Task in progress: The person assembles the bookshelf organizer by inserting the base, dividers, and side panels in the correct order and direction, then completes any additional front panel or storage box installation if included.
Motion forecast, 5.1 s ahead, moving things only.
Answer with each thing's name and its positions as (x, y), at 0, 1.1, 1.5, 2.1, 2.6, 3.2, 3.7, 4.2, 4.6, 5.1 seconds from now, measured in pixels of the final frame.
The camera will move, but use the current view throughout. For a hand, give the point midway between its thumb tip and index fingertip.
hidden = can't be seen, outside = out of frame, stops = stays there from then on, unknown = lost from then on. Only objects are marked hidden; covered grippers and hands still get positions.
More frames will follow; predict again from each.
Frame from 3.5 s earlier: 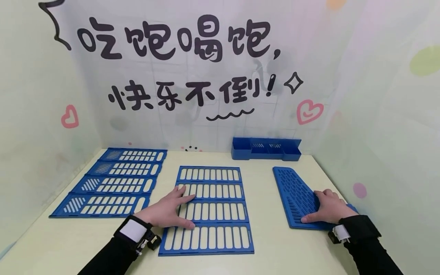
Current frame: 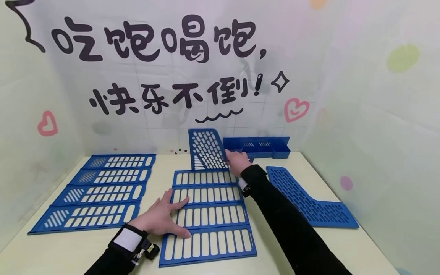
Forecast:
blue L-shaped perforated divider: hidden (198, 152) (187, 142) stops
blue L-shaped perforated divider: (307, 205) (307, 205) (307, 205) (310, 206) (300, 205) (300, 196) (271, 161) (260, 159) (260, 161) (248, 166)

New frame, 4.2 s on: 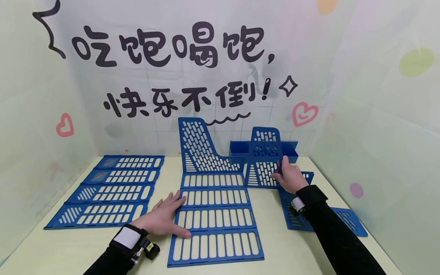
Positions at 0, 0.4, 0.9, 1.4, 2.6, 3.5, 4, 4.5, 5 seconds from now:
blue L-shaped perforated divider: (268, 163) (267, 165) (255, 169) (224, 168) (201, 168) (200, 164) stops
blue L-shaped perforated divider: (302, 215) (302, 215) (302, 215) (302, 215) (302, 215) (307, 207) (308, 202) (308, 197) (274, 174)
right hand: (269, 170) (271, 173) (262, 176) (231, 176) (227, 166) (302, 206) (303, 201) (304, 189) (274, 174)

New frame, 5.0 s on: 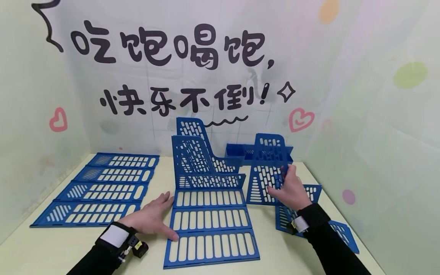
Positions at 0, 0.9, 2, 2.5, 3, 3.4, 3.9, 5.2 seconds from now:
blue L-shaped perforated divider: (271, 177) (265, 182) (200, 189) (208, 177) stops
blue L-shaped perforated divider: (292, 219) (292, 219) (292, 219) (292, 219) (306, 212) (305, 213) (308, 207) (272, 192)
right hand: (270, 178) (267, 195) (203, 196) (245, 181) (300, 217) (300, 216) (299, 201) (268, 205)

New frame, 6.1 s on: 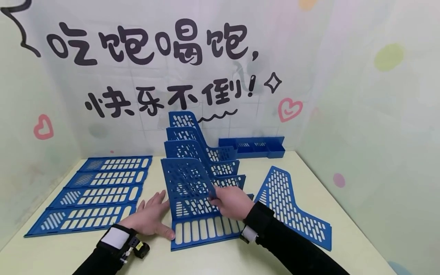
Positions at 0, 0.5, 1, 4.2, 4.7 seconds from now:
blue slotted base panel: (208, 218) (207, 215) (207, 212) (223, 201) (258, 193)
blue L-shaped perforated divider: (195, 134) (195, 134) (195, 134) (187, 136) (214, 138)
blue L-shaped perforated divider: (192, 145) (192, 145) (192, 145) (186, 150) (215, 152)
blue L-shaped perforated divider: (192, 161) (192, 161) (192, 161) (188, 166) (217, 170)
blue L-shaped perforated divider: (194, 194) (189, 190) (191, 187) (194, 184) (224, 191)
blue L-shaped perforated divider: (287, 210) (287, 210) (281, 203) (199, 222) (236, 226)
left hand: (170, 214) (172, 210) (171, 211) (176, 215) (157, 198)
right hand: (204, 201) (209, 189) (282, 208) (253, 201) (288, 184)

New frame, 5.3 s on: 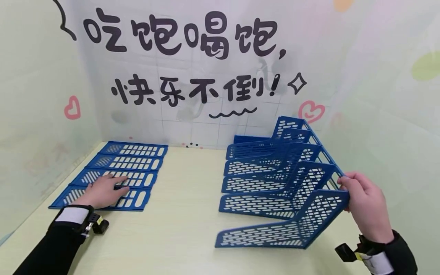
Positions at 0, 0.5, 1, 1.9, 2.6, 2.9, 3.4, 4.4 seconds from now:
blue slotted base panel: (320, 183) (324, 187) (331, 187) hidden (326, 184) (324, 181) (324, 182) (318, 173)
blue back panel with grid and diagonal slots: (118, 173) (150, 181) (179, 197) (183, 203) (184, 208) stops
blue L-shaped perforated divider: (272, 144) (273, 144) (274, 146) (263, 151) (275, 146) (270, 146) (271, 147) (264, 146)
blue L-shaped perforated divider: (272, 160) (274, 160) (277, 162) (265, 169) (281, 164) (280, 164) (280, 165) (279, 157)
blue L-shaped perforated divider: (274, 177) (278, 179) (281, 183) (273, 189) (289, 182) (290, 181) (291, 182) (295, 183)
blue L-shaped perforated divider: (278, 199) (283, 200) (291, 204) (283, 210) (298, 200) (301, 201) (301, 202) (319, 204)
blue L-shaped perforated divider: (292, 228) (298, 229) (310, 233) (299, 240) (321, 222) (321, 223) (322, 223) (342, 232)
left hand: (123, 180) (155, 197) (179, 219) (189, 189) (190, 197) stops
right hand: (334, 179) (343, 181) (353, 180) unknown

